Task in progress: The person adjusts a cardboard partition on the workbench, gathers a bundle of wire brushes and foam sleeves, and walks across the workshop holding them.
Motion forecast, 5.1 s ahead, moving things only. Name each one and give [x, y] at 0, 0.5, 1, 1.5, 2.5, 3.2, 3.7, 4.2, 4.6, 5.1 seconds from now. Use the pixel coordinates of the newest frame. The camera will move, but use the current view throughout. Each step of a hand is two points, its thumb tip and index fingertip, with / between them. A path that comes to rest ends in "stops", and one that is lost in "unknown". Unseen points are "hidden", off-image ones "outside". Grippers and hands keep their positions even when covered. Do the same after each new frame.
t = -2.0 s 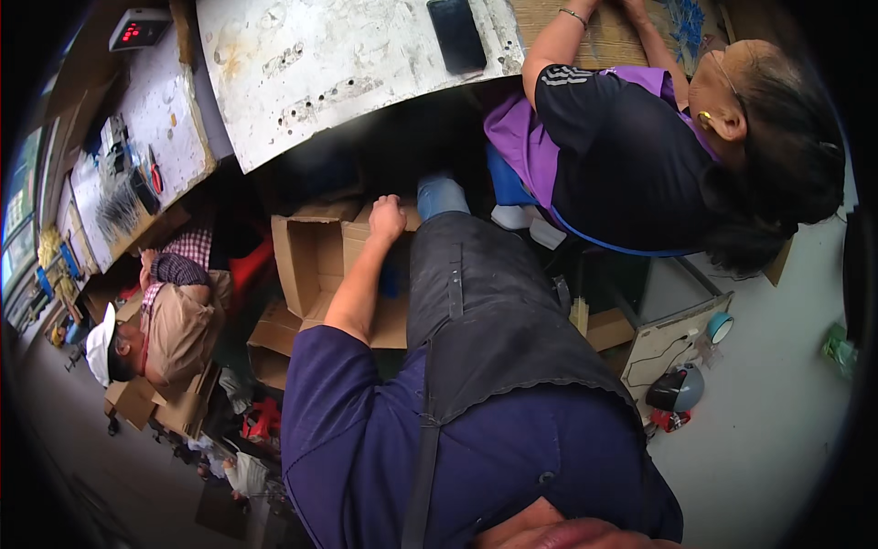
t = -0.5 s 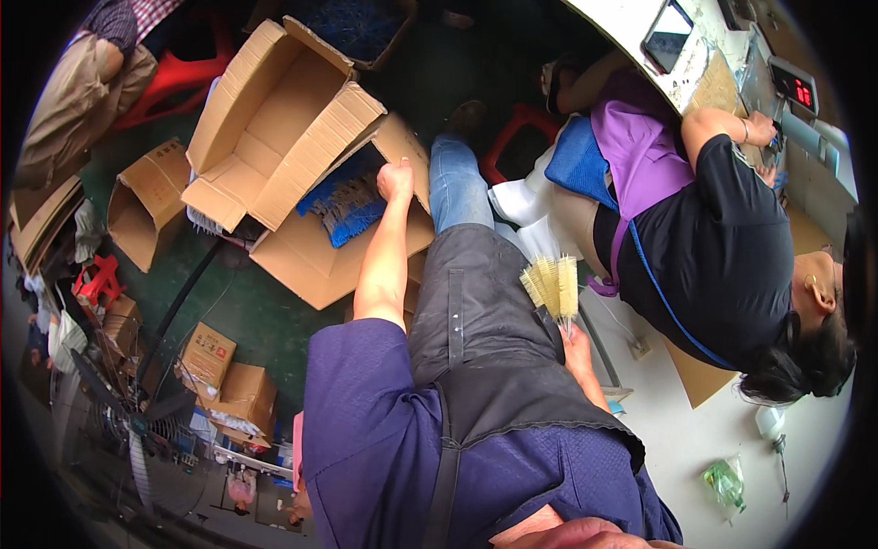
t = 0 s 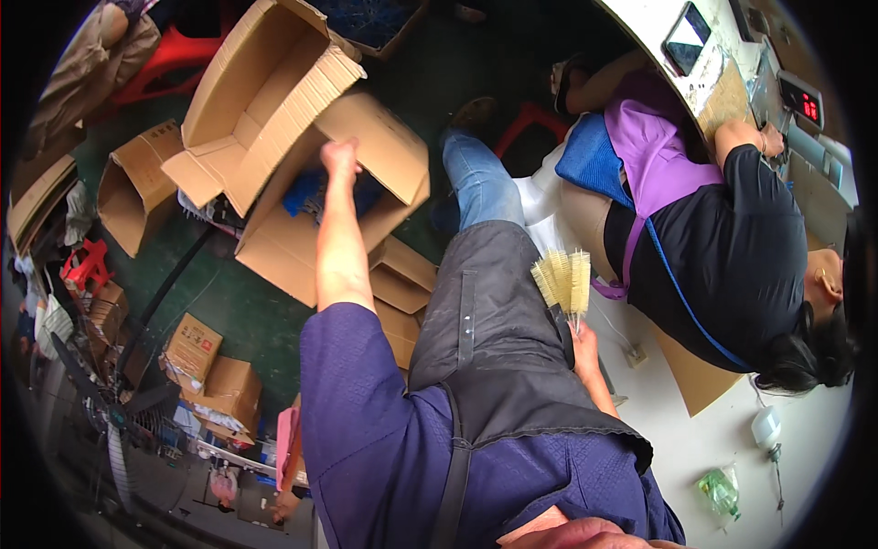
bundle of yellow wire brushes: [565, 285] [537, 236] [501, 128] [526, 93] [511, 90] [506, 92] [504, 90] [504, 87] [523, 64] [503, 46]
open cardboard box with blue packets: [333, 203] [316, 181] stops
left hand: [357, 138]/[355, 142] [328, 140]/[319, 136] [440, 59]/[437, 55] [457, 27]/[456, 28] [463, 44]/[466, 41] [442, 60]/[443, 58] [434, 66]/[439, 58] [433, 64]/[438, 57] [472, 100]/[467, 99] [506, 74]/[505, 84]
right hand: [567, 324]/[566, 324] [538, 274]/[536, 285] [498, 171]/[495, 180] [507, 115]/[502, 121] [499, 115]/[493, 120] [492, 116]/[485, 120] [490, 114]/[483, 118] [489, 113]/[482, 116] [500, 85]/[494, 87] [490, 79]/[495, 76]

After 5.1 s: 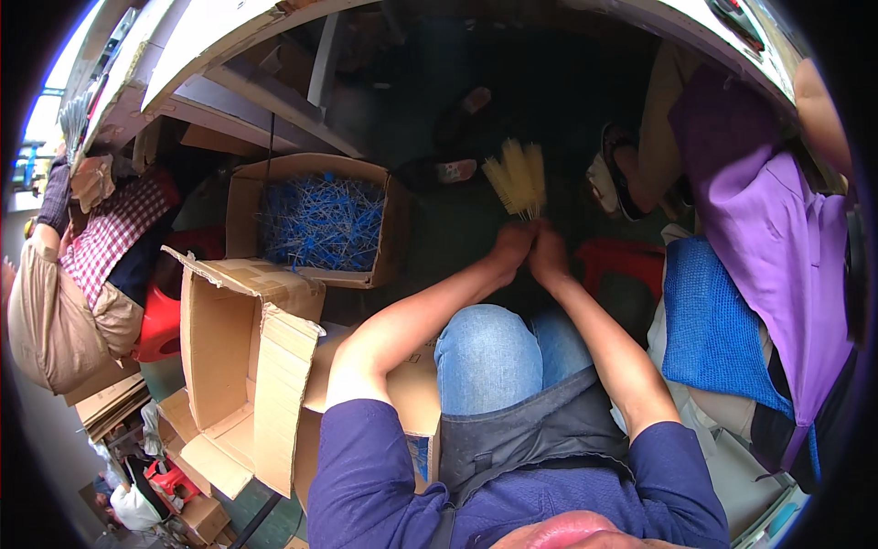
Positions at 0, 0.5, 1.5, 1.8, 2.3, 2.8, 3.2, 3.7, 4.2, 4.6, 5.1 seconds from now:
bundle of yellow wire brushes: [519, 184] [489, 178] [537, 182] [528, 186] [548, 190] [538, 218] [502, 246] [418, 349] [138, 333] [140, 26] outside
left hand: [542, 222]/[549, 233] [502, 212]/[508, 220] [530, 225]/[528, 228] [538, 226]/[537, 226] [543, 223]/[537, 228] [534, 258]/[526, 279] [506, 307]/[497, 326] [436, 431]/[429, 454] [169, 472]/[183, 489] [129, 61]/[130, 94] outside
right hand: [528, 237]/[532, 229] [519, 205]/[523, 191] unknown

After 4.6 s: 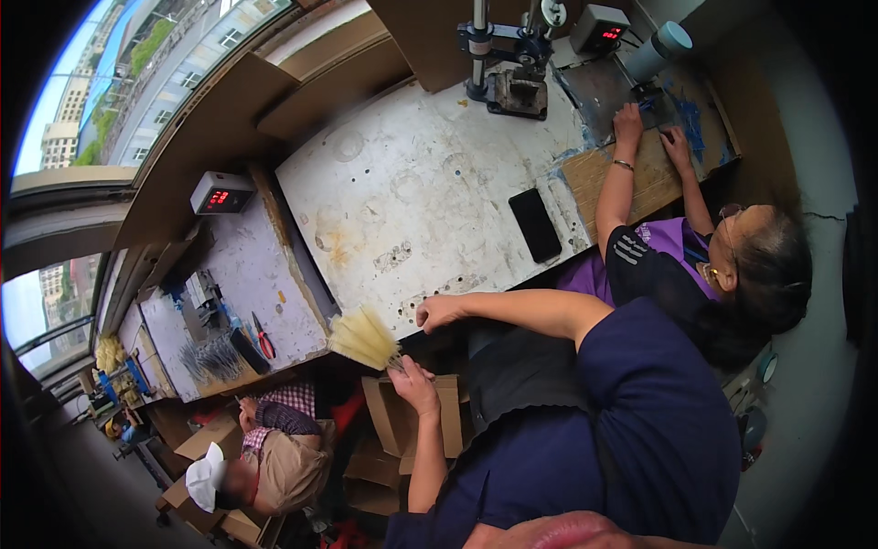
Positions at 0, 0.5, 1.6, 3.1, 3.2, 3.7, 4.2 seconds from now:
bundle of yellow wire brushes: [366, 342] [432, 226] [435, 172] [399, 180] stops
large cardboard partition sheet: [343, 78] [343, 78] [343, 78] [343, 78] [384, 89] [327, 75] [340, 84]
folded cardboard partition sheet: [199, 151] [199, 151] [199, 151] [246, 183] [247, 180] [231, 133] [231, 133]
left hand: [407, 360]/[410, 364] [452, 289]/[444, 277] [346, 79]/[333, 60] [261, 161]/[265, 155] [266, 164]/[272, 152] [231, 152]/[244, 133] [241, 151]/[258, 136]
right hand: [425, 333]/[420, 326] [429, 262]/[431, 271] [452, 197]/[463, 202] [428, 155]/[419, 144] stops

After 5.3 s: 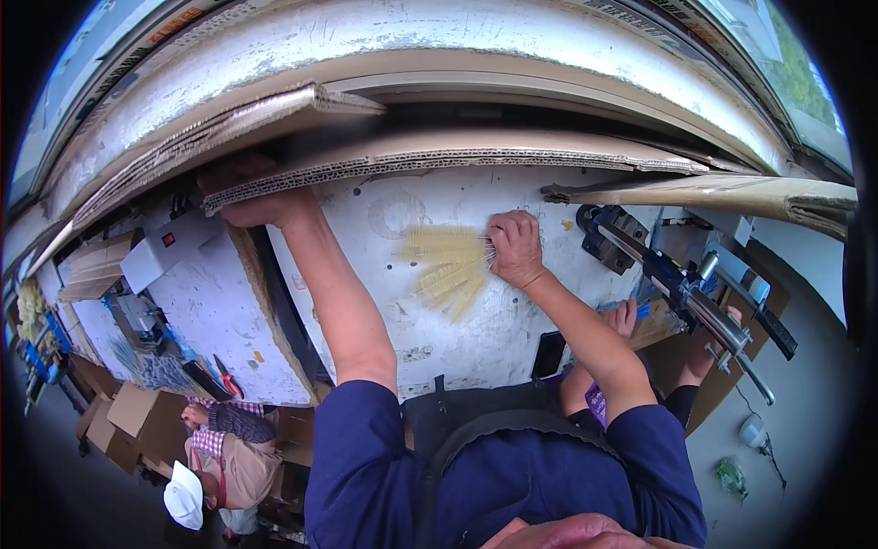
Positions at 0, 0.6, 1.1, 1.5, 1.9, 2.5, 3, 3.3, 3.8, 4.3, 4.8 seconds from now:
large cardboard partition sheet: [446, 154] [441, 136] [445, 182] [438, 130] [446, 172] [445, 149] [439, 161] [427, 147] [422, 63] outside [427, 67]
folded cardboard partition sheet: [192, 148] [194, 120] [187, 178] [205, 110] [48, 337] stops
left hand: [192, 193]/[221, 162] [180, 191]/[209, 160] [181, 229]/[220, 207] [186, 186]/[225, 161] [189, 225]/[208, 182] [188, 195]/[189, 150] [190, 218]/[214, 167] [180, 227]/[215, 163] unknown
right hand: [494, 243]/[493, 232] [491, 244]/[491, 233] [492, 246]/[492, 236] [492, 242]/[491, 230] [492, 243]/[492, 232] [494, 242]/[493, 230] [490, 245]/[490, 232] [490, 245]/[489, 233] [480, 237]/[483, 226] [472, 239]/[478, 230] [490, 234]/[487, 223]

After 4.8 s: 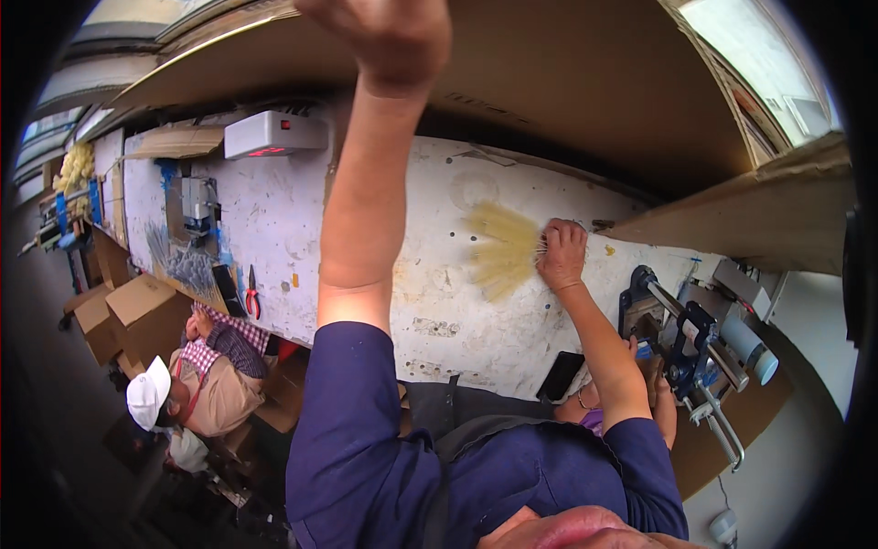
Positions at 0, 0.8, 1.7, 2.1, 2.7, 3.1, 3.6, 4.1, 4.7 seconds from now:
bundle of yellow wire brushes: [503, 250] [512, 246] [509, 228] [484, 374] [488, 410] [492, 421] [510, 416] [493, 424] [492, 387]
left hand: outside [431, 127]/[387, 113] [454, 381]/[453, 370] [437, 403]/[437, 395] [421, 407]/[420, 404] [410, 414]/[408, 413] [435, 435]/[433, 434] [410, 408]/[411, 408] [418, 371]/[414, 369]
right hand: [549, 245]/[550, 233] [556, 251]/[556, 233] [545, 259]/[547, 257] [479, 400]/[484, 393] [491, 433]/[497, 429] [500, 441]/[507, 437] [515, 436]/[522, 431] [496, 442]/[500, 438] [500, 409]/[505, 405]

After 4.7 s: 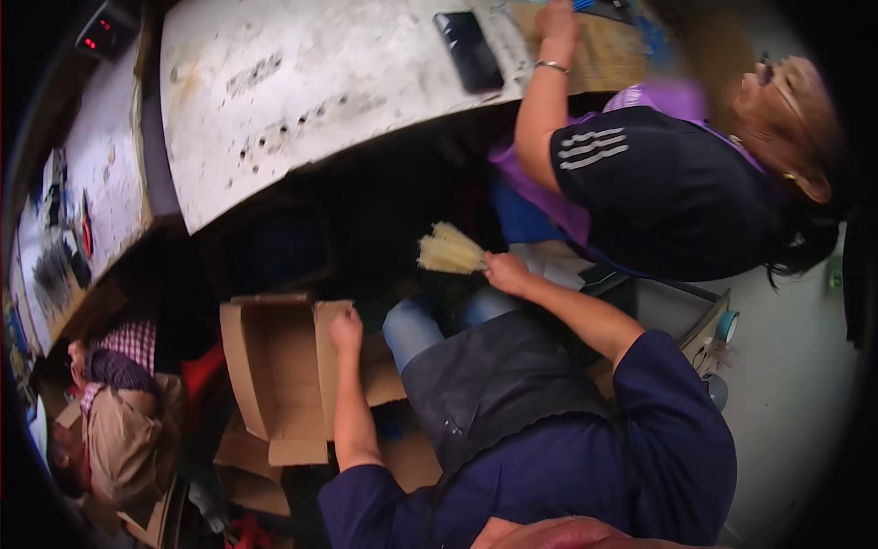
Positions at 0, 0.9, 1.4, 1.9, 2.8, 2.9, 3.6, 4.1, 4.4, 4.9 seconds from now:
bundle of yellow wire brushes: [451, 251] [418, 175] [408, 163] [414, 119] [435, 143] [435, 141] [424, 145] [423, 159] [430, 147] [435, 86]
left hand: [354, 310]/[351, 314] [351, 207]/[344, 202] [352, 223]/[348, 217] [357, 229]/[353, 220] unknown
right hand: [486, 272]/[489, 264] [435, 195]/[439, 193] [421, 182]/[425, 181] [423, 141]/[431, 136] [435, 147]/[439, 140] [434, 145]/[441, 140] [435, 161]/[440, 151] [433, 172]/[439, 160] [432, 164]/[438, 152] [428, 106]/[441, 103]

